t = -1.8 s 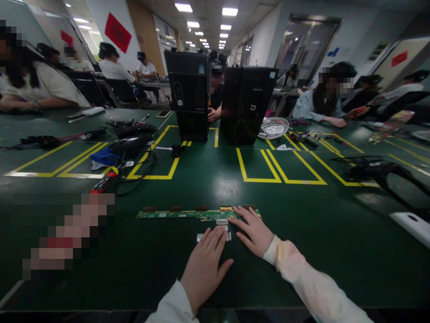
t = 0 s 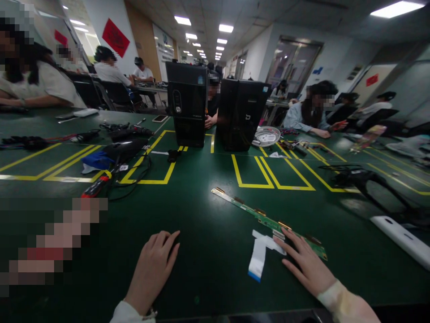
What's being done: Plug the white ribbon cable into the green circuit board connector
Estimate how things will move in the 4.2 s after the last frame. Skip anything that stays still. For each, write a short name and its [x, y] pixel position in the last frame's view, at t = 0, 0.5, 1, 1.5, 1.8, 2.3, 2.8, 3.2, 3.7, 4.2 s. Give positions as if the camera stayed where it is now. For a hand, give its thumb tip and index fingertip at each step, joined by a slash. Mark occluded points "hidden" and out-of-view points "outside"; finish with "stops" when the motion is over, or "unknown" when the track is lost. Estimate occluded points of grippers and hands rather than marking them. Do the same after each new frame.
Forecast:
long green circuit board: [263, 218] [326, 233] [346, 220] [344, 216] [343, 217] [343, 216] [345, 219] stops
white ribbon cable: [261, 249] [301, 233] [317, 213] [317, 210] [317, 211] [319, 216] [320, 219] [313, 221] [250, 241] [183, 266]
right hand: [283, 260]/[274, 238] [320, 255]/[321, 240] [329, 226]/[336, 225] [327, 221]/[335, 220] [328, 222]/[334, 220] [329, 220]/[334, 223] [331, 226]/[336, 226] [321, 233]/[324, 225] [271, 249]/[261, 234] [202, 269]/[194, 251]

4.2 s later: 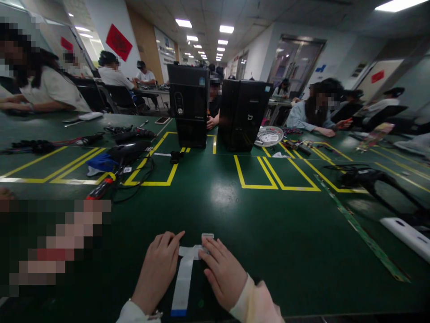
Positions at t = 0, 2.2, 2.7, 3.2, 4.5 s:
long green circuit board: [355, 224] hidden hidden [313, 210] [199, 210]
white ribbon cable: [186, 269] [201, 264] stops

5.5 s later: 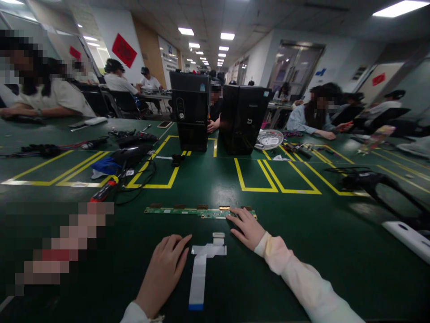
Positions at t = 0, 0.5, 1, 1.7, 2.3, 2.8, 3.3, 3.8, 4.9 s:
white ribbon cable: [201, 266] [218, 244] [214, 235] [215, 232] stops
left hand: [186, 250]/[191, 235] [220, 273]/[224, 249] [225, 257]/[227, 234] [226, 251]/[227, 230] [226, 250]/[228, 227] [228, 250]/[229, 229] stops

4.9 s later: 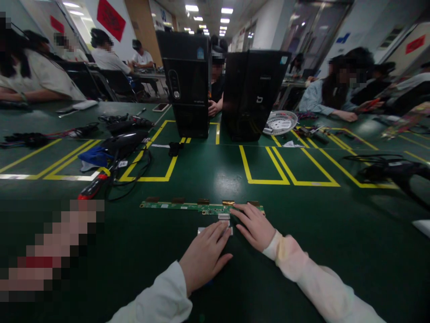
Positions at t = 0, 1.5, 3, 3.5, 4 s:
left hand: [231, 256]/[232, 230] [241, 269]/[234, 232] [239, 259]/[235, 231] [239, 256]/[235, 231] [230, 246]/[234, 227]
right hand: [238, 226]/[230, 211] [232, 222]/[220, 213] [240, 220]/[228, 214] [241, 219]/[228, 213] [238, 224]/[227, 218]

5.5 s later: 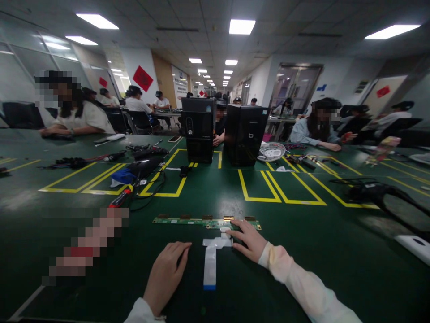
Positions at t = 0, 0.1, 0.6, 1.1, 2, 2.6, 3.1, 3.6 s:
long green circuit board: [206, 223] [206, 222] [206, 222] [215, 221] [303, 245] [333, 241] [345, 223] [347, 219]
white ribbon cable: [212, 257] [212, 257] [212, 255] [213, 254] [282, 251] [307, 242] [320, 218] [321, 212]
right hand: [234, 246]/[227, 233] [234, 246]/[226, 232] [233, 255]/[224, 235] [236, 266]/[228, 237] [305, 285]/[307, 261] [331, 268]/[336, 253] [338, 233]/[344, 229] [337, 223]/[344, 224]

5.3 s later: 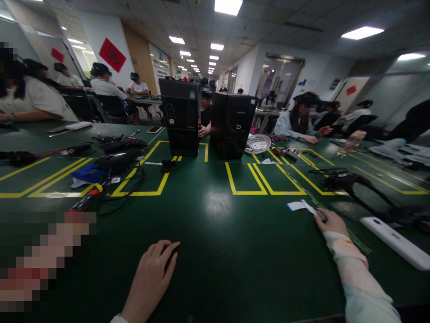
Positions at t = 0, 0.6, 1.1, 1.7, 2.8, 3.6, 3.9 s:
long green circuit board: [321, 206] [321, 208] [325, 211] [324, 217] stops
white ribbon cable: [303, 206] [303, 206] [304, 209] [301, 213] [212, 268] [196, 279] [194, 279]
left hand: [175, 255]/[178, 243] [175, 256]/[177, 243] [175, 256]/[178, 243] [176, 256]/[179, 243] [176, 254]/[180, 244] [177, 256]/[181, 244] [186, 265]/[183, 244]
right hand: [316, 214]/[317, 210] [311, 216]/[317, 213] [314, 216]/[321, 212] [311, 221]/[314, 215] [233, 259]/[224, 242] [222, 264]/[210, 250] [218, 273]/[209, 248]

